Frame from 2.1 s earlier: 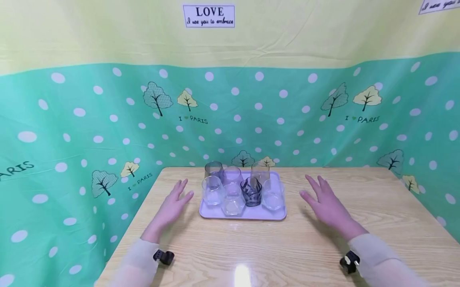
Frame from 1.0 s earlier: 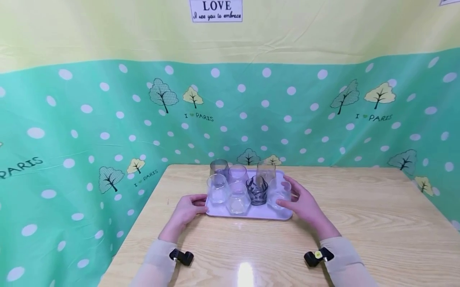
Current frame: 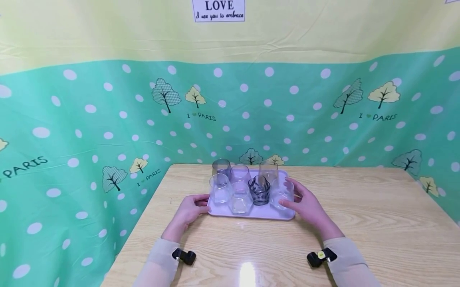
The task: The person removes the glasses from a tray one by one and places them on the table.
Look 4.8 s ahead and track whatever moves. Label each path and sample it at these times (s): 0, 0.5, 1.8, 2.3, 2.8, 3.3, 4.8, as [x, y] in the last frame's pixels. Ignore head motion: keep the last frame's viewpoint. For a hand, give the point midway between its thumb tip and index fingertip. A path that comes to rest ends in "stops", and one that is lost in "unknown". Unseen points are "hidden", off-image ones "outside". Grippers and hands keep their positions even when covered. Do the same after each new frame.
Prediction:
clear faceted glass: [282, 195] [282, 195] [282, 194] [293, 191] [308, 182] [307, 174] [303, 172]
right hand: [283, 190] [282, 191] [284, 189] [296, 183] [310, 177] [310, 168] [305, 168]

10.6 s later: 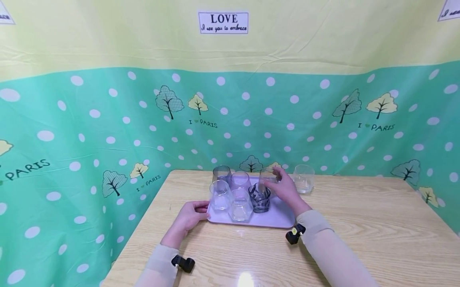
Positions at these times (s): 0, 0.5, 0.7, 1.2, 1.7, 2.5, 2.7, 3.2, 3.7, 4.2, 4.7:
amber faceted glass: [269, 182] [269, 182] [269, 182] [274, 177] [281, 181] [305, 193] [318, 196] [333, 191] [331, 184] [329, 182] [330, 186]
right hand: [267, 174] [266, 175] [266, 175] [272, 171] [279, 173] [307, 187] [321, 190] [337, 184] [334, 176] stops

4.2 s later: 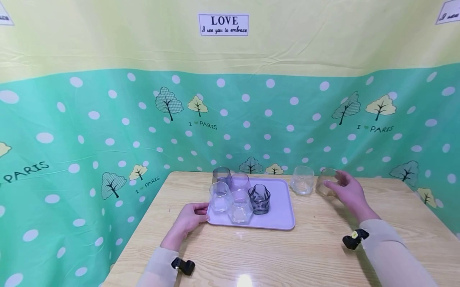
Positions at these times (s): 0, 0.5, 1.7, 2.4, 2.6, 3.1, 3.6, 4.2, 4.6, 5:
right hand: [331, 176] [333, 179] [332, 180] [336, 182] [337, 183] [344, 178] [348, 177] [341, 186] [310, 188] [287, 190]

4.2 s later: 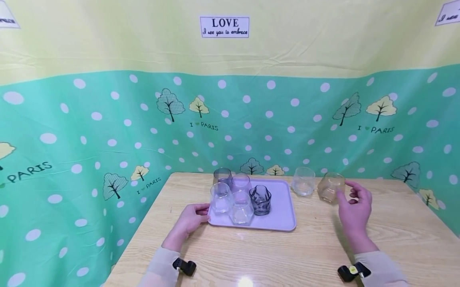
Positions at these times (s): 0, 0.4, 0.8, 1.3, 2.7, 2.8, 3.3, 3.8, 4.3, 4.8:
right hand: [342, 187] [311, 189] [288, 191] [268, 192] [259, 195] [260, 195] [260, 196] [260, 196] [261, 196] [265, 197]

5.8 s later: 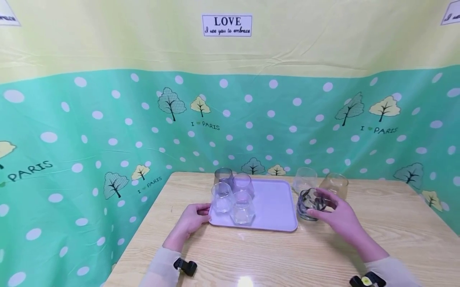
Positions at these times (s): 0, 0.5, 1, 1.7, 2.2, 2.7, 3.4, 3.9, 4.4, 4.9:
dark patterned glass: [310, 205] [338, 212] [361, 208] [364, 197] [361, 194] stops
right hand: [311, 201] [344, 206] [370, 201] [372, 191] [370, 187] [368, 190] [369, 190] [385, 180] [358, 177] [284, 188]

